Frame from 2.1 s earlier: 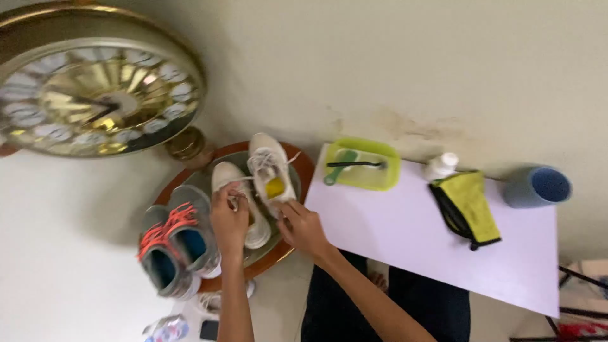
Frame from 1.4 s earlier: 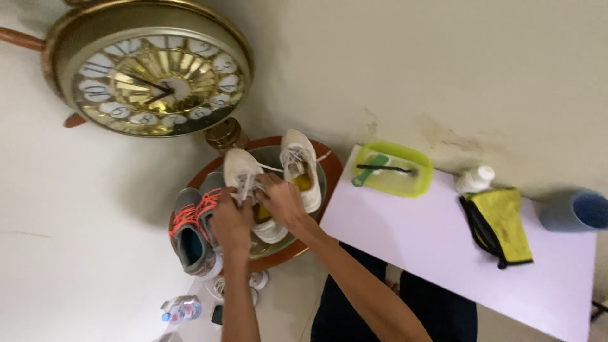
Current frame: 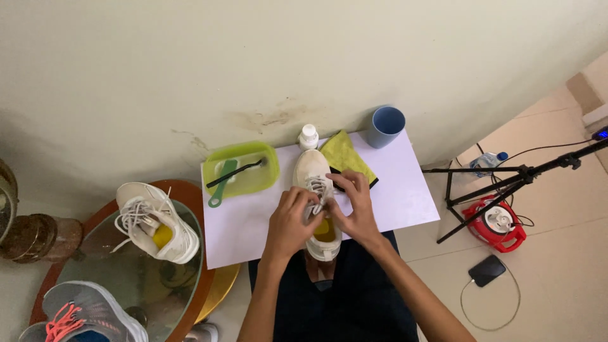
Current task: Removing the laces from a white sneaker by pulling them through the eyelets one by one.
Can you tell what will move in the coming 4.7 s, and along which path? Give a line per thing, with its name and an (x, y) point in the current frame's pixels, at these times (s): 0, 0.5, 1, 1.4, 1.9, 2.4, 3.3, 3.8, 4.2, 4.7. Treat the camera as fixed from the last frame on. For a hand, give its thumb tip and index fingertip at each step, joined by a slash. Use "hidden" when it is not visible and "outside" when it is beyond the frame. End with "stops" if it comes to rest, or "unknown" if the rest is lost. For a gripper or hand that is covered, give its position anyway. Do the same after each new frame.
left hand: (321, 215)/(317, 206) (318, 206)/(314, 204) (314, 208)/(314, 204) (318, 209)/(316, 203) (318, 207)/(314, 204) (316, 205)/(315, 200) (316, 199)/(316, 197) (315, 196)/(319, 188) (310, 193)/(310, 191) (306, 206)/(309, 188)
right hand: (330, 198)/(327, 174) (325, 199)/(322, 196) (326, 206)/(321, 200) (326, 211)/(327, 205) (325, 210)/(329, 204) (325, 208)/(328, 201) (328, 205)/(329, 199) (327, 205)/(329, 198) (329, 206)/(329, 199) (329, 203)/(322, 189)

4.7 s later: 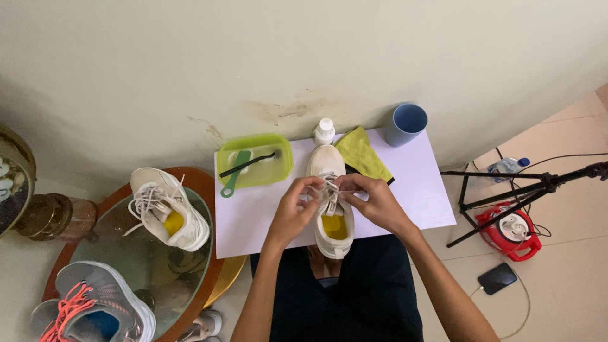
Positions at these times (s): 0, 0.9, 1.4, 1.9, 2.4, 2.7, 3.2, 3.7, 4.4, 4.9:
left hand: (318, 200)/(323, 183) (329, 206)/(331, 190) (335, 199)/(331, 193) (336, 196)/(338, 189) (336, 198)/(337, 189) (337, 197)/(338, 188) (341, 197)/(340, 190) (331, 200)/(332, 181) (319, 195)/(321, 179) (306, 185)/(299, 163)
right hand: (342, 199)/(336, 185) (340, 199)/(333, 183) (352, 176)/(347, 167) (376, 158)/(378, 151) (344, 187)/(335, 183) (345, 194)/(340, 182) (347, 195)/(345, 187) (344, 185)/(338, 178) (349, 195)/(346, 191) (366, 173)/(365, 170)

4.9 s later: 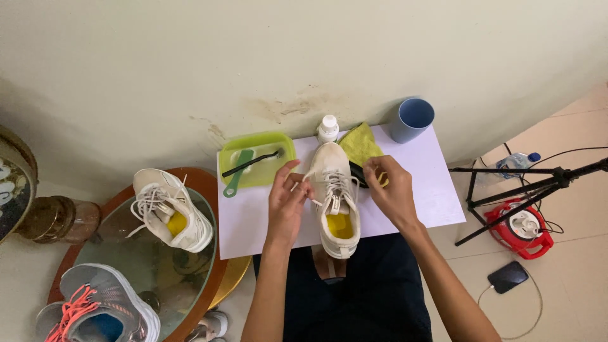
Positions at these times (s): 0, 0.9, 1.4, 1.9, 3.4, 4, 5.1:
left hand: (307, 184)/(299, 162) (319, 206)/(318, 206) (315, 205)/(319, 201) (316, 204)/(321, 200) (325, 212)/(322, 201) stops
right hand: (368, 170)/(366, 167) (327, 207)/(328, 206) (326, 205)/(329, 205) (326, 204)/(329, 204) (333, 207)/(335, 210) (335, 209)/(334, 207) (330, 209)/(334, 210)

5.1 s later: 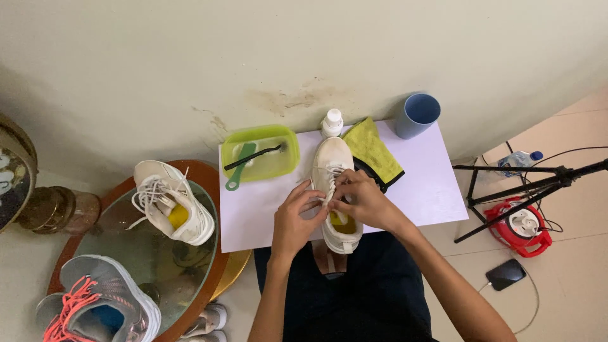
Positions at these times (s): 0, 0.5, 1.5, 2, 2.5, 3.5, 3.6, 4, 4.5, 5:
left hand: (328, 205)/(325, 196) (329, 205)/(325, 195) (323, 196)/(327, 191) (328, 193)/(327, 194) (331, 195)/(326, 196) (318, 181)/(318, 182) (312, 168)/(310, 171) (305, 170)/(304, 171) (299, 171)/(303, 170) (301, 194)/(300, 199)
right hand: (332, 205)/(336, 206) (333, 204)/(335, 205) (345, 193)/(342, 194) (340, 198)/(334, 192) (341, 205)/(333, 184) (346, 202)/(335, 181) (346, 202)/(335, 182) (345, 204)/(335, 182) (345, 204)/(334, 183) (350, 198)/(345, 179)

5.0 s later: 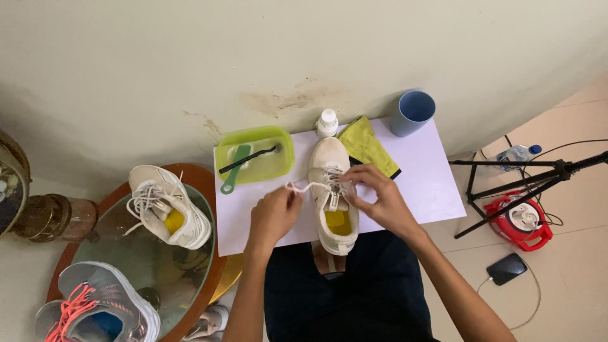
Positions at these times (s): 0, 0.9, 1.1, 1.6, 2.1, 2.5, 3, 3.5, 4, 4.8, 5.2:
left hand: (298, 197)/(298, 201) (341, 201)/(346, 197) (347, 198)/(350, 195) (348, 202)/(347, 204) (346, 209)/(343, 204) (343, 196)/(345, 205) (346, 207)/(348, 204) (333, 199)/(326, 221) (293, 200)/(298, 212) (331, 212)/(322, 190) (324, 211)/(322, 192)
right hand: (347, 199)/(341, 181) (357, 208)/(354, 191) (357, 206)/(353, 183) (358, 212)/(349, 181) (358, 213)/(354, 182) (351, 213)/(353, 186) (353, 213)/(355, 186) (354, 210)/(354, 187) (357, 207)/(352, 187) (345, 191)/(347, 187) (350, 190)/(355, 191)

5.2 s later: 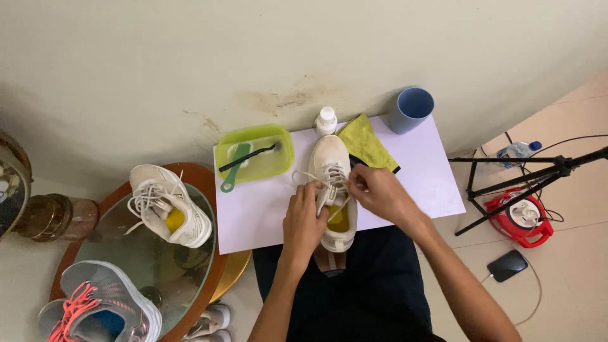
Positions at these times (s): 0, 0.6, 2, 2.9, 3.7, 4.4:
left hand: (323, 208)/(321, 189) (322, 209)/(320, 190) (327, 210)/(315, 178) (327, 184)/(323, 182) (319, 175)/(319, 175) (318, 168)/(317, 166)
right hand: (348, 187)/(354, 188) (355, 176)/(358, 183) (374, 187)/(384, 157) (332, 204)/(330, 177) (329, 202)/(327, 182) (330, 197)/(327, 191)

